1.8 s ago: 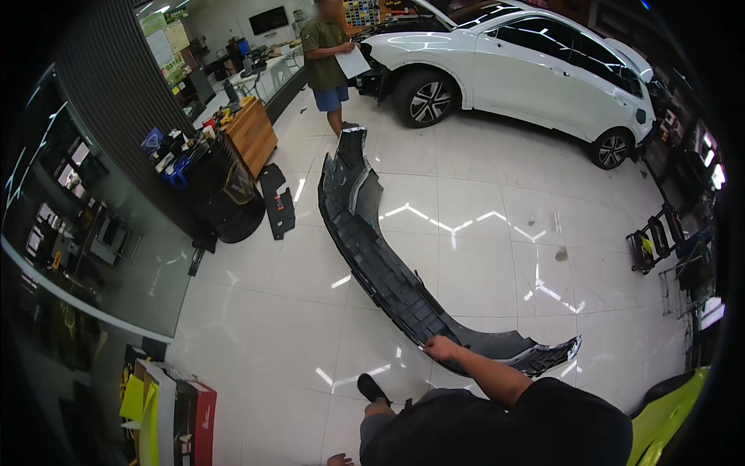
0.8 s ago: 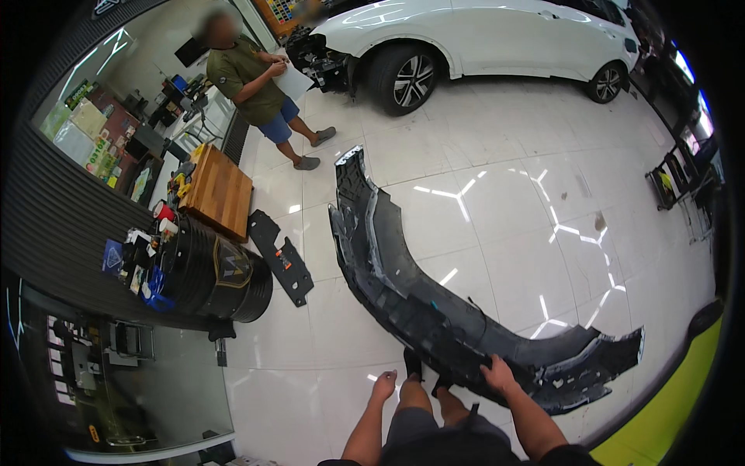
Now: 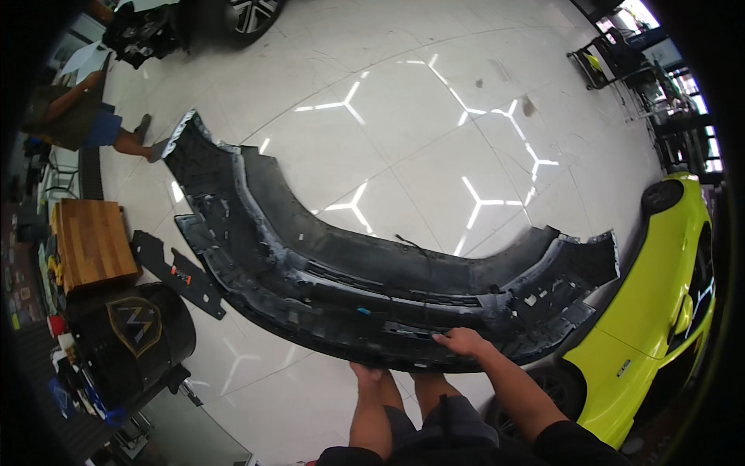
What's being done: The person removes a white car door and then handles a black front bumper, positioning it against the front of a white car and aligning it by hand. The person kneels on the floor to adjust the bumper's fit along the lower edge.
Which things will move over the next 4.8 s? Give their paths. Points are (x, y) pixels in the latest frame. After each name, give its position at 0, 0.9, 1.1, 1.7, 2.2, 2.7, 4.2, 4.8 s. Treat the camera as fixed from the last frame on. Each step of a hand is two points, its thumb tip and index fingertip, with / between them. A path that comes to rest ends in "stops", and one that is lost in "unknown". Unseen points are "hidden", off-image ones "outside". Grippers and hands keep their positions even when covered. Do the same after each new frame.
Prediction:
black and white front bumper with Ford grille: (384, 309) (358, 290) (346, 267) (403, 124) (491, 67) (517, 54) (494, 73) (508, 76)
left hand: (354, 344)/(366, 335) (327, 316)/(351, 305) (307, 293)/(333, 284) (373, 146)/(401, 150) (467, 63)/(488, 75) (495, 44)/(508, 54) (477, 80)/(483, 87) (482, 75)/(483, 89)
right hand: (435, 337)/(449, 344) (443, 301)/(459, 308) (427, 281)/(449, 292) (506, 149)/(515, 181) (560, 98)/(563, 125) (565, 84)/(569, 106) (539, 107)/(544, 125) (526, 110)/(532, 104)

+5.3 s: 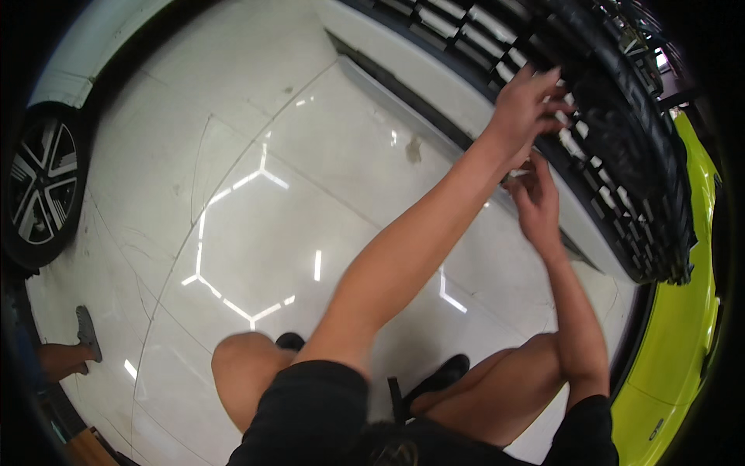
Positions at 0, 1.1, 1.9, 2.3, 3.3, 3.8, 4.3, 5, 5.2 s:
black and white front bumper with Ford grille: (547, 93) (554, 112) stops
left hand: (554, 71)/(561, 79) (564, 87)/(549, 75) (549, 80)/(558, 71) (540, 80)/(551, 75) (538, 83)/(544, 78) (536, 83)/(543, 76) (546, 90)/(547, 76) (461, 108)/(464, 115) (475, 118)/(463, 104)
right hand: (517, 180)/(523, 151) (440, 232)/(441, 206) (447, 237)/(447, 214) (446, 236)/(446, 212) (445, 234)/(446, 213) (442, 235)/(443, 213) (434, 232)/(436, 210) (533, 172)/(528, 172) (579, 162)/(570, 174)

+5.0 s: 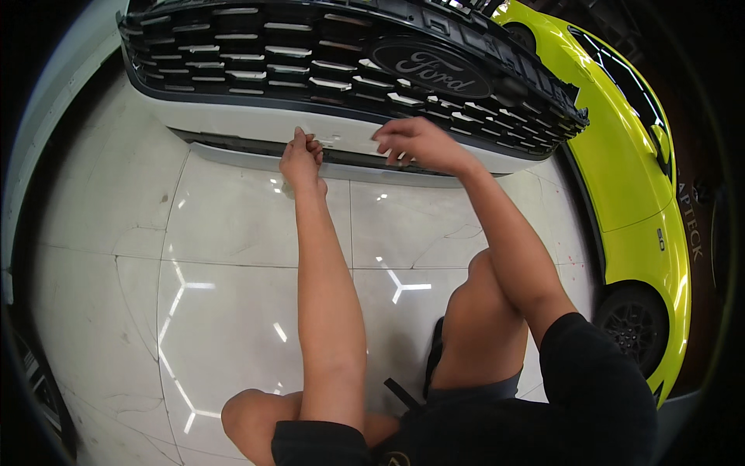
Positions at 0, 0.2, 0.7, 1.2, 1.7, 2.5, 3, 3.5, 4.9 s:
left hand: (300, 130)/(306, 134) (315, 131)/(301, 126) (351, 145)/(304, 131) (350, 142)/(302, 131) (355, 143)/(309, 131) (343, 138)/(303, 132) (341, 174)/(302, 165) (373, 187)/(346, 179) (292, 168)/(317, 157)
right hand: (383, 142)/(380, 145) (416, 108)/(416, 122) (411, 122)/(415, 112) (395, 148)/(405, 107) (395, 150)/(411, 108) (400, 155)/(404, 111) (401, 147)/(401, 106) (419, 138)/(417, 106) (413, 145)/(419, 104)

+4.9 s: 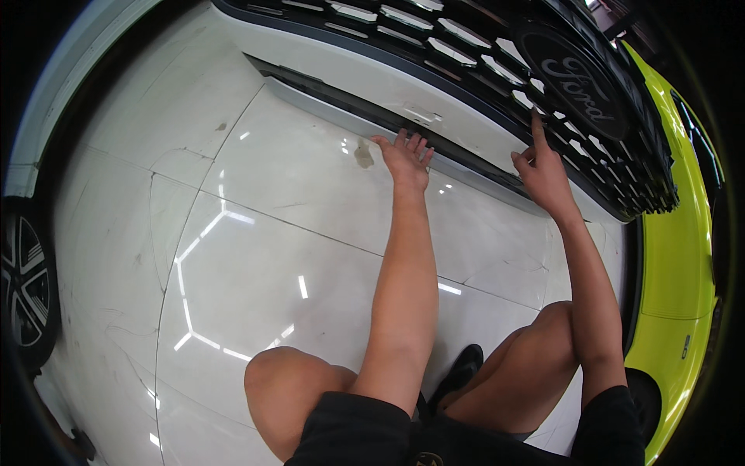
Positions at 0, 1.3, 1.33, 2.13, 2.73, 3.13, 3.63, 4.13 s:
left hand: (372, 134)/(402, 130) (410, 153)/(401, 156) (413, 153)/(402, 155) (423, 162)/(429, 161) (452, 145)/(430, 136) (468, 143)/(434, 134) (454, 137)/(429, 128) (460, 129)/(435, 127)
right hand: (518, 157)/(536, 114) (501, 137)/(537, 106) (503, 139)/(540, 109) (504, 139)/(544, 113) (507, 137)/(526, 104) (505, 141)/(525, 103) (509, 142)/(528, 102) (510, 136)/(530, 98)

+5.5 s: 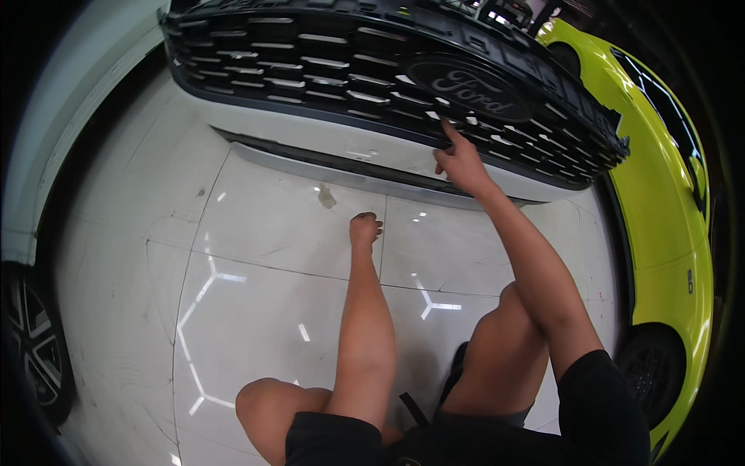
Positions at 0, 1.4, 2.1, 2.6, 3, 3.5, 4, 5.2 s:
left hand: (376, 211)/(379, 211) (583, 279)/(564, 295) (616, 121)/(609, 126) (608, 136)/(598, 139) (604, 129)/(600, 138) (597, 121)/(594, 131) (556, 59)/(553, 69) (483, 18)/(454, 34)
right hand: (439, 152)/(444, 120) (657, 294)/(647, 301) (653, 251)/(649, 258) (635, 117)/(631, 120) (623, 132)/(625, 137) (565, 49)/(561, 53) (517, 17)/(515, 23) (375, 51)/(377, 57)

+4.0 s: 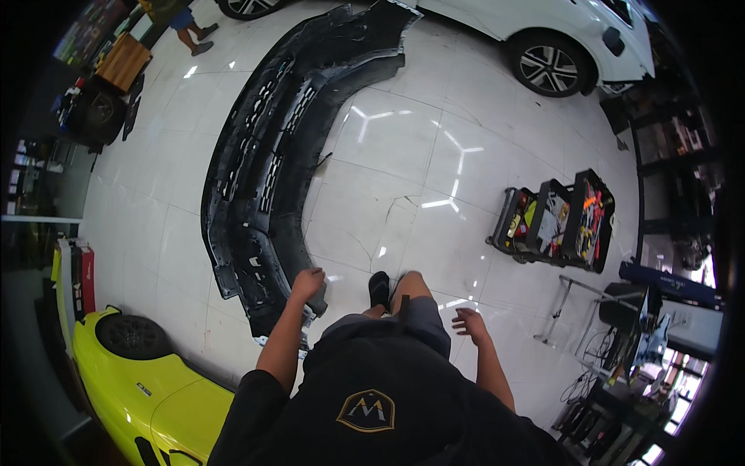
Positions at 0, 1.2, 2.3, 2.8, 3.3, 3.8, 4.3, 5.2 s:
left hand: (322, 275)/(320, 274) (266, 119)/(276, 118) (271, 121)/(265, 121) (277, 113)/(273, 111) (268, 119)/(261, 119) (249, 118)/(236, 119) (236, 135)/(228, 128) (230, 140)/(225, 124)
right hand: (460, 313)/(457, 312) (360, 127)/(361, 132) (322, 140)/(322, 143) (320, 141)/(322, 145) (322, 138)/(325, 141) (322, 136)/(323, 143) (333, 128)/(332, 131) (378, 133)/(378, 123)

